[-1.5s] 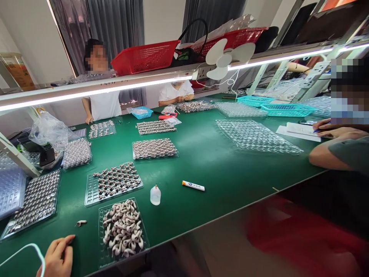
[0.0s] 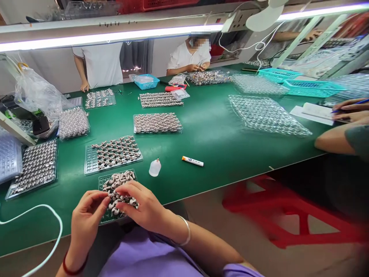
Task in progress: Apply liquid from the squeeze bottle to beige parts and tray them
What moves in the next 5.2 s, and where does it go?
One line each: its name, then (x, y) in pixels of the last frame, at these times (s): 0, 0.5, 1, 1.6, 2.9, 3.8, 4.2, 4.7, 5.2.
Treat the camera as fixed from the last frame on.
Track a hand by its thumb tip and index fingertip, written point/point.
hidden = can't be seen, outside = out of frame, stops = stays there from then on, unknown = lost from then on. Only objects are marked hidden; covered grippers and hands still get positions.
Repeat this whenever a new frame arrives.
translucent squeeze bottle: (155, 168) (155, 168) (155, 168) (155, 168) (161, 170) (147, 173) (141, 189) (134, 195) (136, 198)
beige earbud shell: (109, 196) (121, 203) (124, 205) (126, 211) (116, 219) (116, 199) (116, 205) (116, 210) (112, 208)
left hand: (107, 198)/(106, 195) (120, 205)/(125, 204) (124, 211)/(127, 207) (121, 218)/(127, 210) (109, 228)/(113, 221) (110, 210)/(115, 200) (115, 210)/(117, 208) (114, 215)/(119, 207) (113, 211)/(114, 212)
right hand: (118, 206)/(115, 197) (123, 204)/(120, 203) (127, 207)/(124, 205) (130, 214)/(128, 213) (155, 178)/(156, 170) (145, 180)/(145, 169) (134, 203)/(136, 185) (126, 211)/(128, 191) (138, 210)/(134, 196)

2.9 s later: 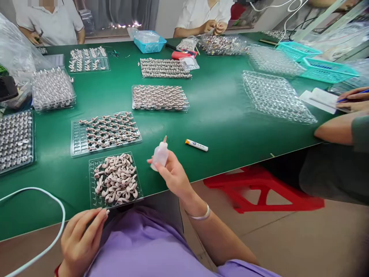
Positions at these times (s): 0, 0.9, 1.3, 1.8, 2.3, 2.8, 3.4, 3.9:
translucent squeeze bottle: (160, 155) (144, 157) (139, 179) (131, 186) (132, 190) (132, 192) (129, 188) (125, 197)
beige earbud shell: (107, 211) (107, 190) (107, 201) (108, 202) (103, 205) (101, 205) (99, 203) (102, 206)
left hand: (99, 216)/(104, 211) (100, 198)/(105, 188) (106, 202)/(109, 197) (105, 203)/(111, 196) (103, 203)/(105, 203) (100, 210)/(104, 204) (98, 209)/(100, 198) (100, 211)/(101, 201)
right hand: (153, 164)/(154, 153) (142, 165)/(141, 153) (130, 194)/(132, 171) (120, 203)/(122, 180) (135, 203)/(128, 184) (128, 209)/(130, 188) (134, 201)/(132, 186) (130, 215)/(127, 193)

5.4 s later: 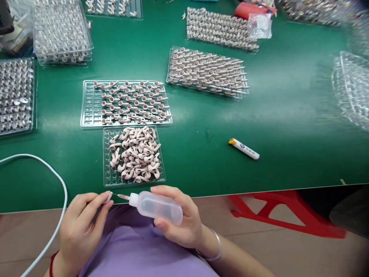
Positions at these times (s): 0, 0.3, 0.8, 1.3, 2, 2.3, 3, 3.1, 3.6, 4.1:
translucent squeeze bottle: (158, 207) (151, 224) (138, 229) (136, 229) (155, 231) (205, 174) (181, 119) (186, 119) (145, 237) (141, 230)
beige earbud shell: (108, 197) (118, 212) (125, 208) (124, 206) (128, 216) (119, 198) (130, 155) (132, 159) (126, 217) (130, 211)
left hand: (104, 204)/(110, 194) (120, 217)/(123, 209) (130, 210)/(130, 212) (129, 209)/(130, 212) (129, 216)/(130, 212) (120, 196)/(119, 189) (140, 155)/(134, 148) (140, 159)/(135, 152) (128, 218)/(128, 210) (136, 211)/(134, 211)
right hand: (152, 220)/(151, 191) (140, 219)/(139, 202) (137, 212)/(133, 214) (135, 212)/(132, 216) (139, 221)/(144, 218) (176, 175)/(183, 166) (168, 122)/(171, 117) (172, 124)/(176, 117) (136, 224)/(136, 222) (139, 212)/(137, 214)

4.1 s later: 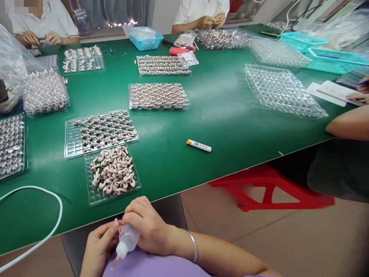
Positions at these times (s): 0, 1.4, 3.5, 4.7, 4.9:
translucent squeeze bottle: (128, 239) (129, 233) (160, 166) (150, 169) (144, 171)
beige earbud shell: (118, 224) (118, 217) (20, 143) (78, 129) (78, 129)
left hand: (121, 222)/(123, 224) (124, 217)/(126, 219) (41, 130)/(31, 120) (94, 148)/(95, 149) (102, 158)/(99, 161)
right hand: (124, 223)/(123, 225) (127, 219)/(125, 222) (146, 170)/(151, 167) (138, 174)/(140, 167) (131, 178)/(133, 170)

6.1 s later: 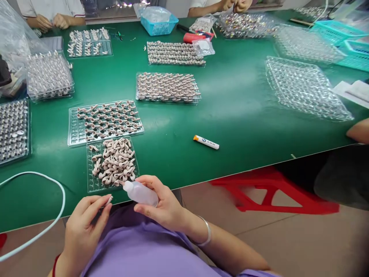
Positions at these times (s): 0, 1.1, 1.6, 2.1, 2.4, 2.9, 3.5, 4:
translucent squeeze bottle: (142, 193) (138, 209) (137, 211) (136, 212) (137, 212) (129, 225) (127, 225) (126, 224)
beige earbud shell: (110, 199) (105, 202) (105, 201) (105, 201) (106, 201) (117, 216) (118, 209) (118, 208)
left hand: (107, 207)/(112, 198) (103, 206)/(104, 199) (102, 206)/(104, 198) (103, 206)/(105, 198) (103, 205)/(105, 197) (118, 218)/(120, 216) (122, 211)/(123, 216) (122, 209)/(124, 213)
right hand: (134, 209)/(135, 184) (135, 225)/(134, 200) (134, 224)/(132, 201) (133, 225)/(132, 202) (134, 225)/(132, 202) (129, 218)/(123, 208) (128, 214)/(121, 213) (128, 213)/(123, 212)

